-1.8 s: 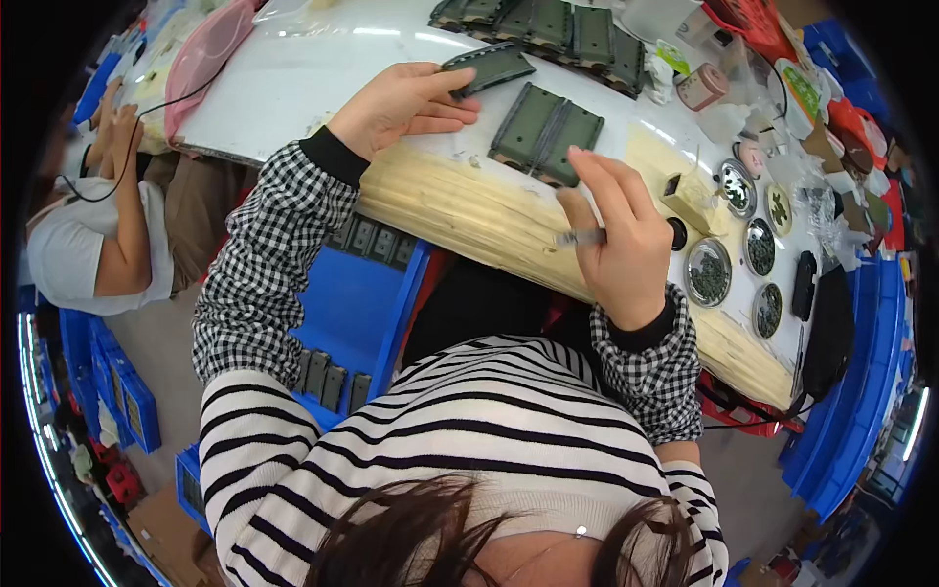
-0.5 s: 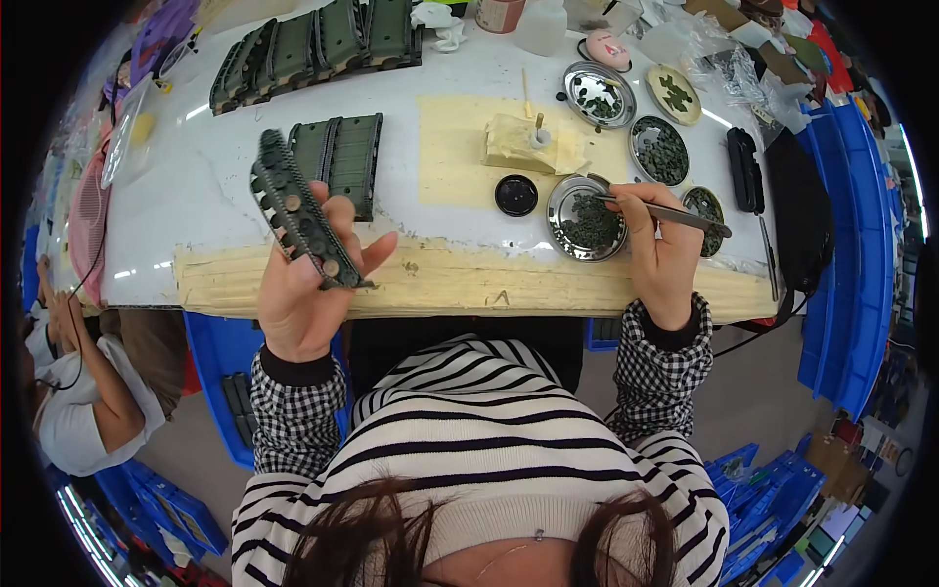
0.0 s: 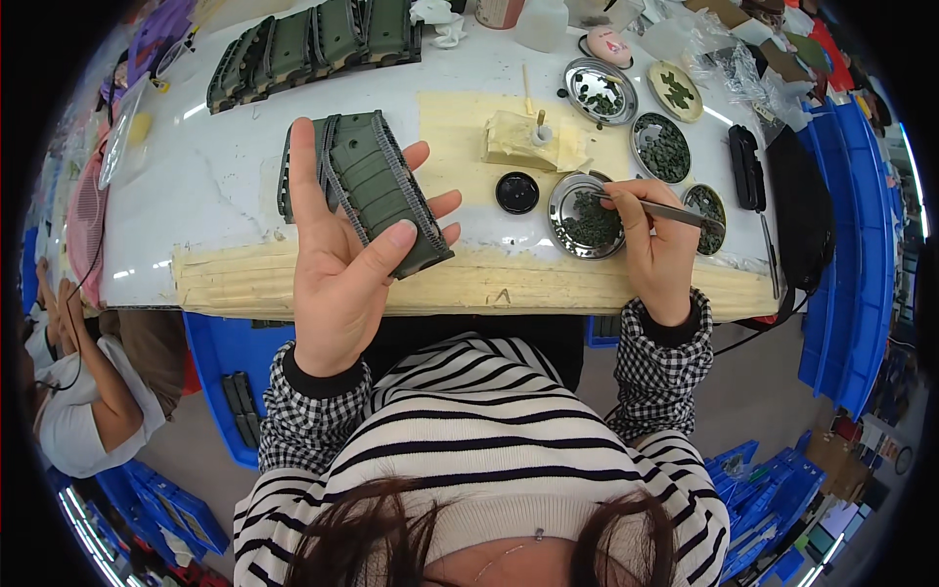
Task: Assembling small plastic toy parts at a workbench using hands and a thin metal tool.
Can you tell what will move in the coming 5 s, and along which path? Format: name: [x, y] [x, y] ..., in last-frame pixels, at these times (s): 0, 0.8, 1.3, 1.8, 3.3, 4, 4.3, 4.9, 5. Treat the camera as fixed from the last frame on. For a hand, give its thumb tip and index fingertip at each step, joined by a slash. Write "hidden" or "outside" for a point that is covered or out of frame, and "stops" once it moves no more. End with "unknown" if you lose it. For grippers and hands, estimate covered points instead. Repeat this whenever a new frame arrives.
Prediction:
green camouflage toy tank hull: [381, 197] [490, 255] [472, 250] [471, 255] [470, 261] [470, 261] [468, 252] [398, 251] [394, 249]
metal tweezers: [657, 208] [633, 254] [596, 317] [555, 348] [561, 340] [555, 343] [586, 313] [598, 217] [597, 217]
left hand: [402, 221]/[329, 121] [476, 225]/[505, 263] [451, 213]/[482, 252] [447, 214]/[502, 220] [449, 220]/[493, 244] [444, 221]/[501, 226] [450, 230]/[479, 194] [404, 251]/[405, 195] [398, 244]/[400, 193]
right hand: [620, 193]/[615, 188] [575, 251]/[551, 246] [523, 317]/[521, 266] [483, 335]/[481, 275] [496, 319]/[485, 271] [485, 335]/[482, 275] [521, 296]/[514, 265] [554, 198]/[544, 190] [555, 198]/[545, 190]

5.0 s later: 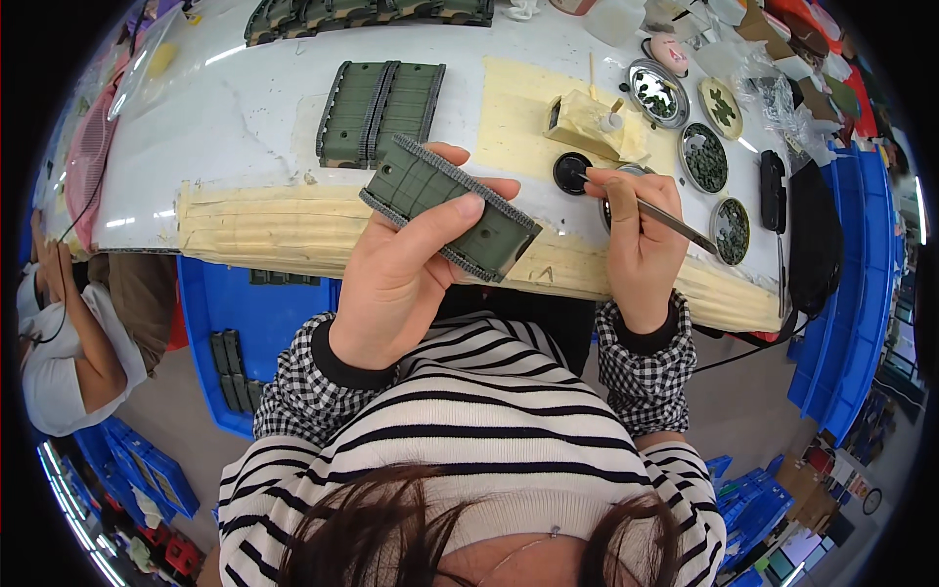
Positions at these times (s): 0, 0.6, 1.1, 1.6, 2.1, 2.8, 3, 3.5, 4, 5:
green camouflage toy tank hull: [450, 207] [467, 201] [467, 201] [465, 204] [476, 206] [481, 212] [481, 212] [485, 209] [485, 192] [566, 270]
metal tweezers: [648, 210] [655, 279] [651, 278] [640, 293] [634, 325] [626, 334] [627, 337] [631, 338] [694, 231] [672, 270]
left hand: [461, 201]/[463, 150] [464, 181]/[484, 153] [468, 182]/[483, 154] [468, 182]/[478, 158] [471, 189]/[493, 156] [474, 190]/[497, 164] [475, 190]/[501, 163] [479, 187]/[507, 164] [497, 191]/[507, 153] [541, 204]/[558, 253]
right hand: [612, 184]/[600, 176] [610, 258]/[580, 234] [599, 256]/[574, 232] [578, 265]/[569, 244] [563, 320]/[569, 270] [559, 315]/[565, 272] [559, 323]/[564, 278] [572, 327]/[569, 278] [669, 203]/[657, 194] [618, 261]/[598, 238]

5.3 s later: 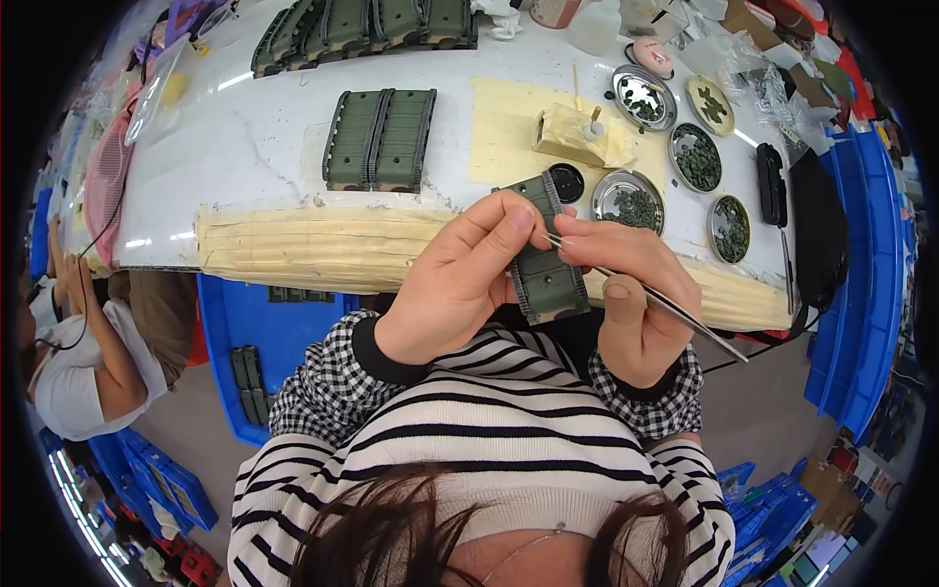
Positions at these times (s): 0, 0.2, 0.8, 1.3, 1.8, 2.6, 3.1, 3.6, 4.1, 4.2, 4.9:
green camouflage toy tank hull: [541, 249] [536, 241] [523, 224] [503, 216] [529, 251] [478, 208] [440, 205] [459, 204] [459, 204] [459, 204] [466, 208]
metal tweezers: [646, 292] [643, 283] [646, 273] [682, 237] [648, 253] [648, 216] [633, 211] [621, 304] [613, 303] [613, 303] [602, 330]
left hand: [513, 202]/[540, 236] [510, 206]/[539, 230] [511, 212]/[537, 220] [496, 216]/[472, 136] [499, 203]/[529, 238] [480, 225]/[444, 135] [450, 205]/[437, 156] [464, 186]/[468, 159] stops
right hand: [588, 272]/[573, 246] [587, 262]/[572, 236] [607, 252]/[572, 230] [661, 208]/[620, 196] [627, 234]/[583, 231] [610, 190]/[595, 188] [594, 189]/[583, 183] [551, 297]/[541, 266] [543, 293]/[535, 264] [545, 294]/[533, 262] [531, 311]/[527, 273]

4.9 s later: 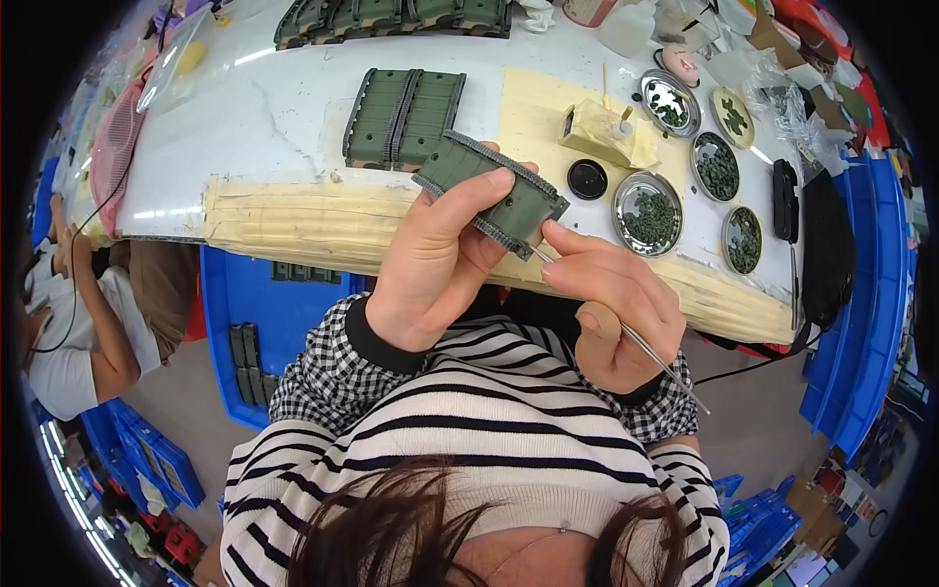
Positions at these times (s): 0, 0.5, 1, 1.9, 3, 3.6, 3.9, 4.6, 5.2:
green camouflage toy tank hull: [491, 194] [491, 191] [486, 115] [523, 130] [518, 145] [512, 123] [517, 127] [519, 140] [532, 153]
metal tweezers: [622, 327] [635, 316] [715, 291] [654, 311] [631, 314] [691, 233] [677, 261] [726, 303] [704, 305]
left hand: [499, 174]/[500, 148] [497, 172]/[498, 141] [401, 95]/[503, 101] [433, 107]/[522, 120] [423, 122]/[517, 116] [437, 107]/[539, 123] [437, 111]/[539, 128] [438, 123]/[504, 68] [472, 136]/[509, 65]
right hand: [551, 303]/[553, 264] [595, 308]/[574, 259] [734, 296]/[686, 220] [602, 254]/[603, 195] [599, 261]/[586, 193] [615, 200]/[647, 182] [588, 245]/[636, 174] [668, 273]/[672, 211] [639, 269]/[652, 213]

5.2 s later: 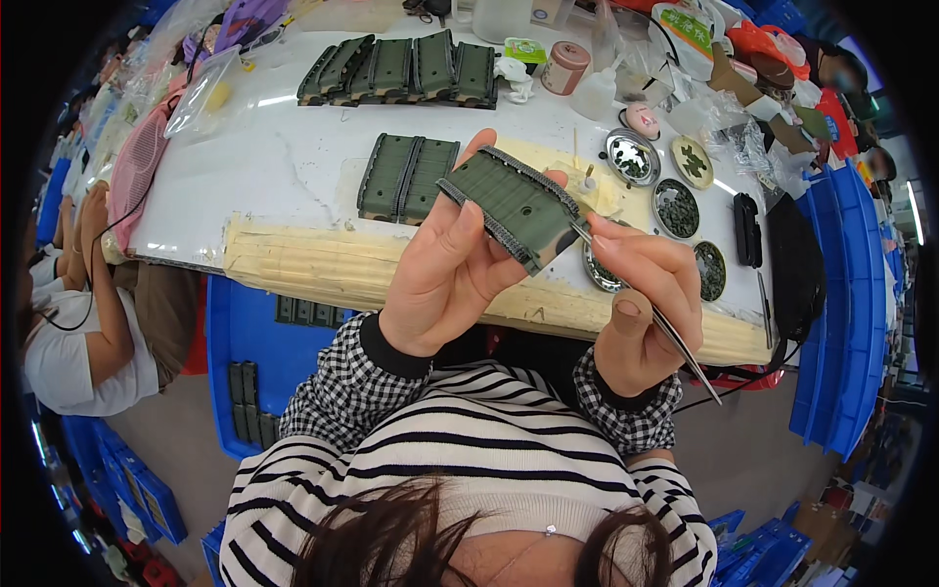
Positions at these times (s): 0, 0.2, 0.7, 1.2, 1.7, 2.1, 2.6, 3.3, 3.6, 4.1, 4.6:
green camouflage toy tank hull: [511, 207] [507, 207] [506, 210] [519, 196] [521, 165] [525, 168] [541, 246] [507, 276] [515, 278] [508, 276] [504, 270]
metal tweezers: [647, 308] [645, 307] [637, 312] [675, 282] [677, 281] [668, 280] [644, 285] [626, 310] [617, 307] [663, 239] [684, 203]
left hand: [466, 194]/[493, 136] [466, 192]/[490, 137] [451, 196]/[489, 142] [449, 175]/[514, 153] [457, 148]/[539, 156] [459, 153]/[544, 161] [451, 230]/[517, 191] [512, 285]/[518, 235] [514, 292]/[524, 244] [510, 284]/[519, 241] [513, 271]/[519, 231]
right hand: [593, 288]/[598, 242] [593, 282]/[592, 241] [582, 283]/[582, 245] [646, 273]/[630, 211] [670, 262]/[635, 198] [654, 252]/[617, 198] [545, 279]/[624, 249] [573, 281]/[591, 239] [564, 288]/[570, 249] [720, 223]/[715, 217] [676, 209]/[683, 202]

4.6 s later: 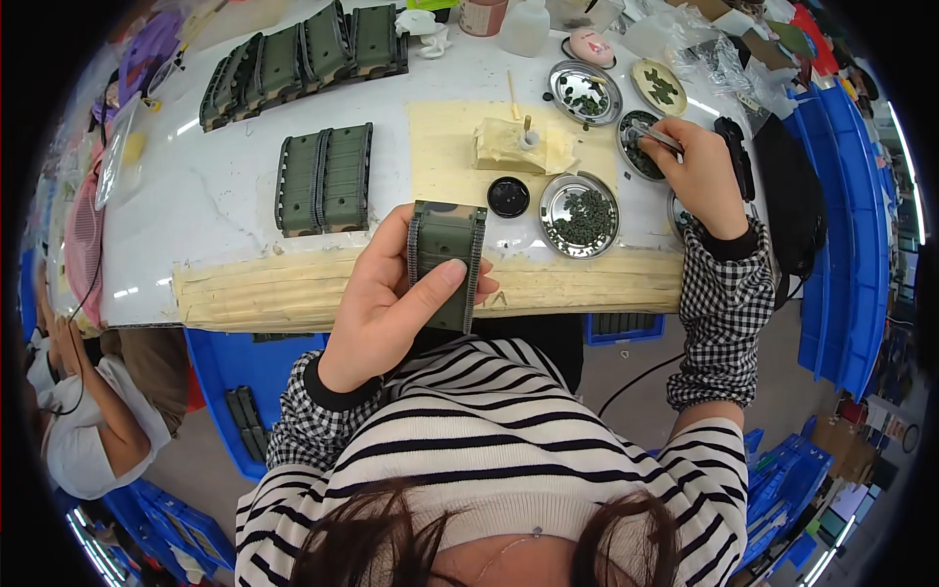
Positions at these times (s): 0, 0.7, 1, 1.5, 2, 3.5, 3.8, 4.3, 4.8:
green camouflage toy tank hull: [445, 266] [436, 270] [455, 267] [464, 273] [458, 275] [418, 265] [442, 262] stops
metal tweezers: [657, 136] [691, 140] [689, 199] [674, 216] [645, 200] [588, 301] [541, 299] [489, 323] [502, 347]
left hand: [453, 266]/[455, 213] [443, 266]/[443, 204] [464, 248]/[473, 196] [474, 266]/[494, 259] [469, 264]/[486, 261] [442, 265]/[443, 221] [453, 275]/[390, 178] [462, 279]/[423, 188] [459, 269]/[418, 182]
right hand: [649, 144]/[656, 135] [664, 144]/[663, 128] [611, 184]/[604, 169] [654, 207]/[652, 190] [645, 201]/[639, 185] [500, 263]/[501, 242] [498, 223]/[497, 210] [512, 244]/[500, 214] [505, 261]/[481, 218]

